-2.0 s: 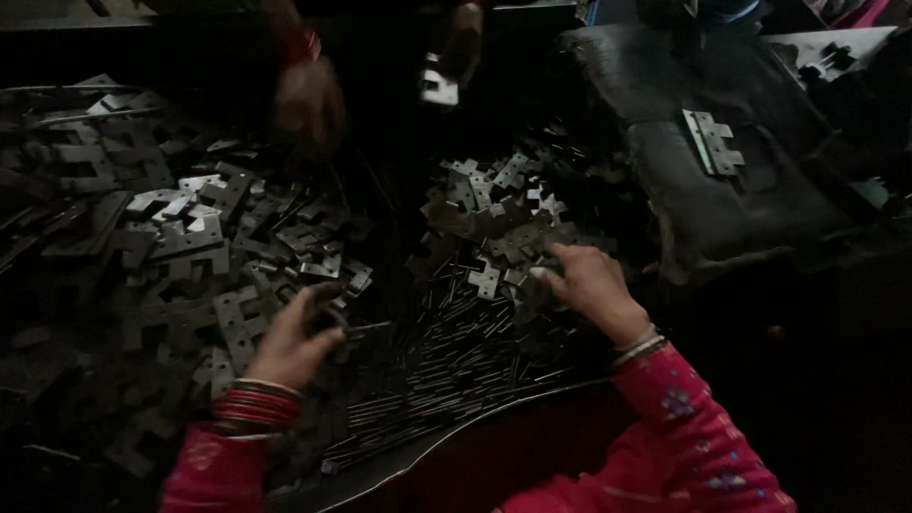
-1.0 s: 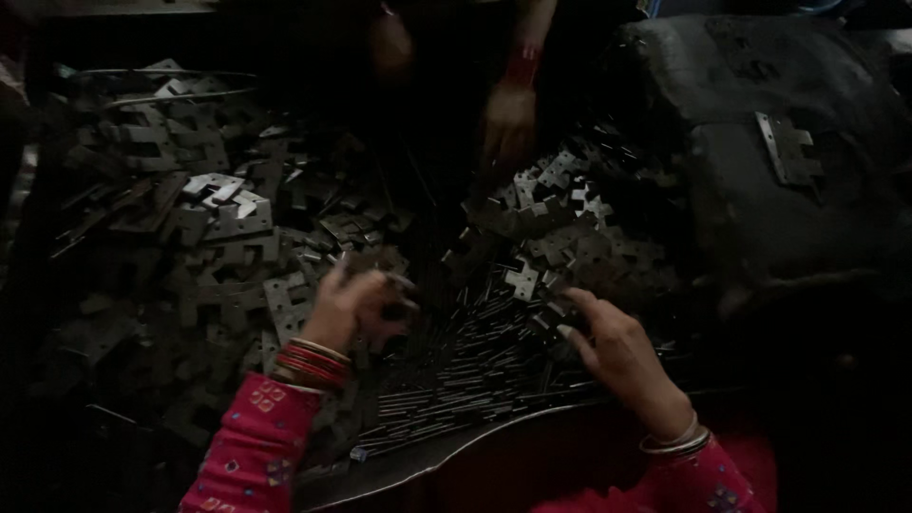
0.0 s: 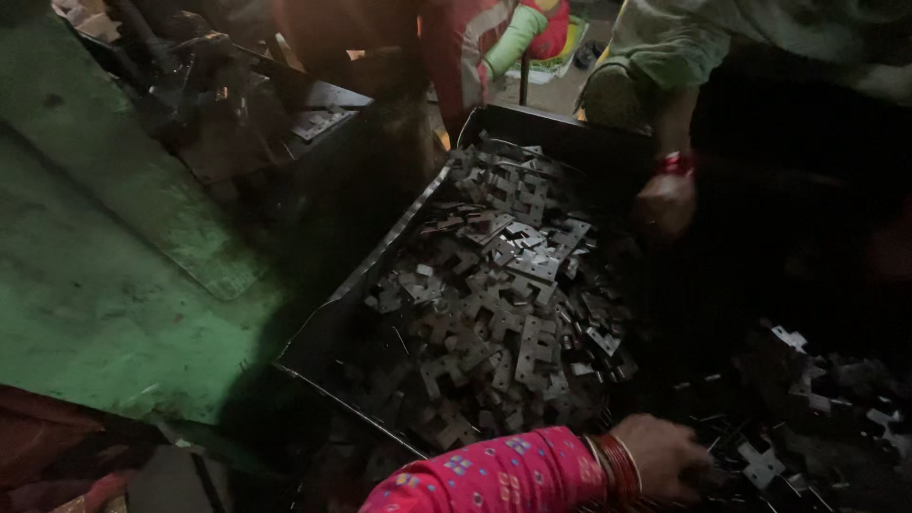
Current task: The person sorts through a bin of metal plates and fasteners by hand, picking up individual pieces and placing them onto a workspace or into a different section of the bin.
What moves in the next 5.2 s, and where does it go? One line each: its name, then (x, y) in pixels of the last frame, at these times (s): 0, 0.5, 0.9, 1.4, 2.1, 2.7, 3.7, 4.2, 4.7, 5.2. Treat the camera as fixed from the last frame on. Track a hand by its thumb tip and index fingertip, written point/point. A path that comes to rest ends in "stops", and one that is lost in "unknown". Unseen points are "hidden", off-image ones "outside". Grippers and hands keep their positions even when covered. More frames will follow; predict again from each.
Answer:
notched metal hinge plate: (701, 465) (605, 385) (660, 452) (675, 479) outside outside outside outside outside hidden
notched metal hinge plate: hidden hidden hidden hidden (513, 344) (573, 351) (685, 467) outside (645, 488) (606, 505)
left hand: (686, 491)/(685, 473) (618, 372)/(589, 359) (643, 379)/(691, 425) (671, 417)/(669, 446) (536, 361)/(507, 340) (568, 356)/(579, 340) (664, 454)/(669, 448) outside (626, 496)/(635, 486) (582, 496)/(583, 490)

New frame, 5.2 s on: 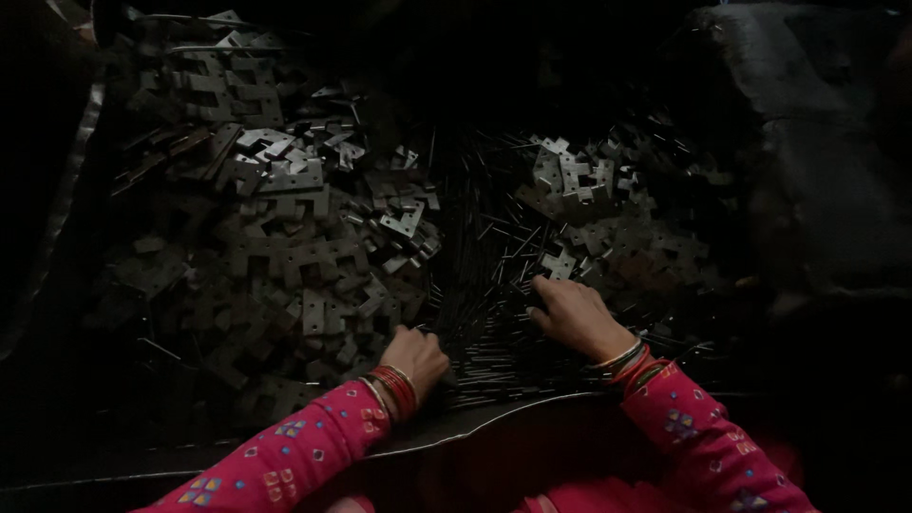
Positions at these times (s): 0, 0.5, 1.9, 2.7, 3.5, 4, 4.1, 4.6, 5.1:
notched metal hinge plate: (443, 370) (443, 369) (436, 304) (760, 170) (886, 191) hidden hidden hidden hidden
notched metal hinge plate: hidden hidden hidden (306, 236) (277, 242) (469, 333) (472, 346) (430, 263) (436, 291)
left hand: (422, 376)/(421, 371) (420, 365)/(419, 353) (416, 259)/(451, 267) (323, 241)/(305, 234) (246, 234)/(261, 228) (452, 347)/(457, 326) (447, 357)/(450, 344) (437, 281)/(440, 279) (401, 237)/(445, 267)
right hand: (532, 313)/(543, 295) (529, 316)/(539, 299) (458, 327)/(456, 310) (762, 198)/(772, 188) (604, 348)/(601, 308) (692, 276)/(690, 270) (671, 283)/(663, 279) (591, 304)/(600, 293) (417, 349)/(446, 310)

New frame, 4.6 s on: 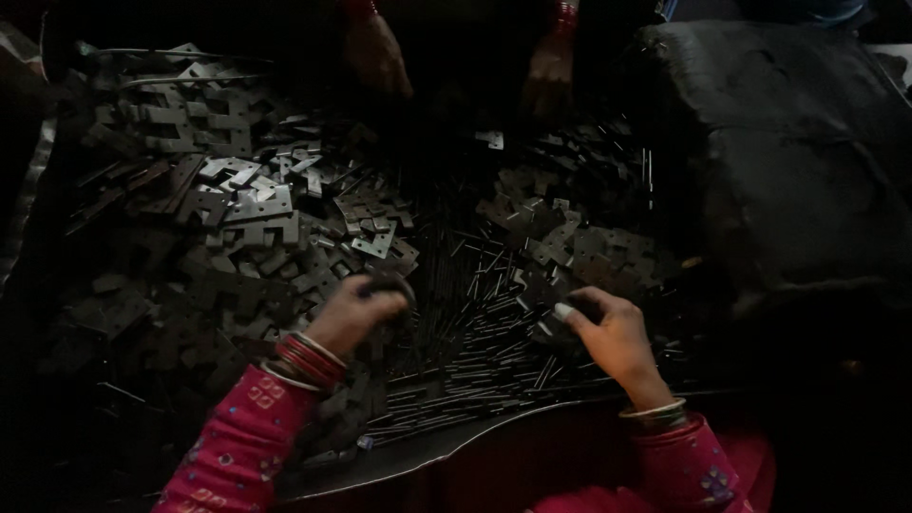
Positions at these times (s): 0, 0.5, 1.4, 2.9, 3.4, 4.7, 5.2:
notched metal hinge plate: (388, 289) (392, 318) (824, 152) (839, 189) (839, 189) hidden hidden
notched metal hinge plate: hidden hidden hidden (439, 353) (435, 349) (412, 322) (461, 293)
left hand: (405, 303)/(410, 301) (366, 262)/(413, 288) (359, 317)/(361, 302) (433, 361)/(437, 346) (432, 368)/(437, 346) (395, 274)/(434, 291) (419, 297)/(397, 291)
right hand: (559, 313)/(568, 302) (386, 374)/(414, 332) (843, 174)/(845, 167) (611, 302)/(632, 292) (604, 315)/(616, 295) (428, 279)/(429, 267) (477, 309)/(472, 305)

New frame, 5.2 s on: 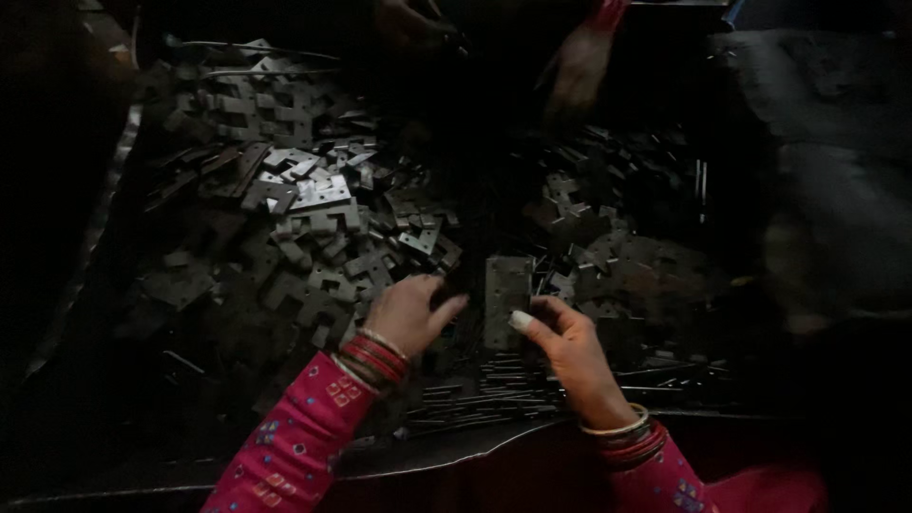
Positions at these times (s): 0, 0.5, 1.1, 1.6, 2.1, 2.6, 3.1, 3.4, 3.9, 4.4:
notched metal hinge plate: (507, 301) (693, 233) (890, 221) (890, 221) (890, 221) (890, 221) hidden hidden hidden hidden
notched metal hinge plate: hidden hidden (446, 265) (368, 222) (514, 343) (503, 304) (457, 283) (455, 290) (525, 308) (712, 207)
left hand: (459, 300)/(437, 292) (426, 348)/(426, 342) (418, 274)/(419, 268) (368, 239)/(385, 220) (492, 346)/(500, 334) (505, 320)/(498, 308) (465, 261)/(486, 266) (454, 255)/(483, 267) (423, 305)/(416, 292) (419, 328)/(420, 298)
right hand: (519, 319)/(512, 314) (700, 272)/(710, 260) (740, 268)/(759, 264) (606, 355)/(614, 325) (617, 344)/(620, 310) (609, 341)/(617, 316) (549, 311)/(549, 300) (500, 328)/(500, 311) (533, 331)/(533, 314) (723, 249)/(736, 234)

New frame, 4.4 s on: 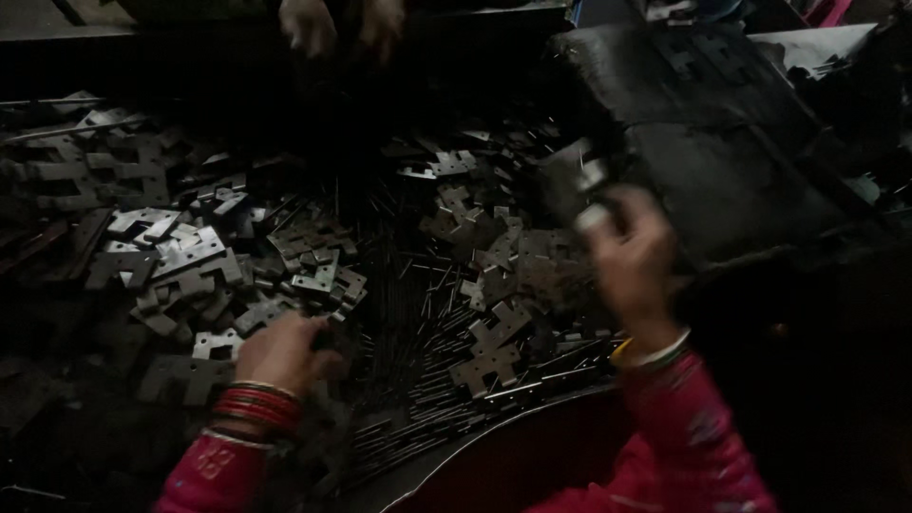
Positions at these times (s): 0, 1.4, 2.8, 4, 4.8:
notched metal hinge plate: (328, 339) (449, 375) (386, 324) (704, 147) (707, 139)
notched metal hinge plate: hidden hidden hidden (253, 275) (394, 304)
left hand: (330, 361)/(325, 329) (429, 377)/(426, 367) (380, 279)/(417, 297) (278, 278)/(275, 257) (411, 320)/(415, 319)
right hand: (591, 217)/(599, 200) (572, 255)/(586, 240) (405, 344)/(403, 323) (717, 151)/(743, 150) (524, 323)/(500, 306)

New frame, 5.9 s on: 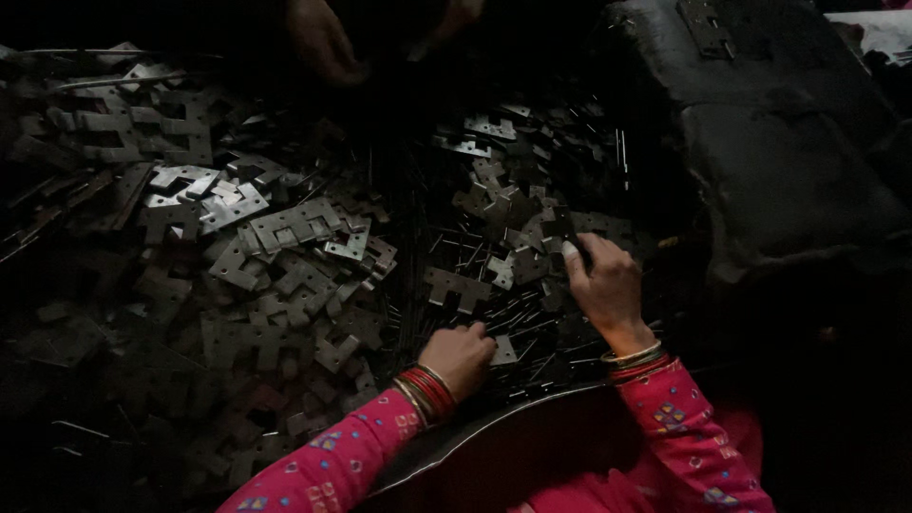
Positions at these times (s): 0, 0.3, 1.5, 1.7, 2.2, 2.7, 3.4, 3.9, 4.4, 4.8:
notched metal hinge plate: (500, 351) (423, 262) (463, 293) (471, 291) (748, 154) (758, 145) stops
notched metal hinge plate: hidden hidden hidden hidden (266, 187) (332, 249) (493, 354) (355, 222) (404, 294) (439, 286)
left hand: (485, 361)/(483, 353) (449, 297)/(442, 283) (301, 244)/(289, 203) (289, 235)/(275, 240) (288, 224)/(265, 210) (315, 232)/(344, 238) (480, 354)/(479, 345) (385, 222)/(394, 230) (379, 236)/(428, 257) (411, 235)/(451, 255)
right hand: (567, 245)/(577, 237) (566, 246)/(571, 239) (474, 304)/(469, 290) (486, 299)/(480, 286) (755, 159)/(779, 155) (533, 293)/(533, 254) (528, 245)/(546, 241) (526, 243)/(536, 230) (427, 268)/(429, 254) (452, 300)/(446, 287)

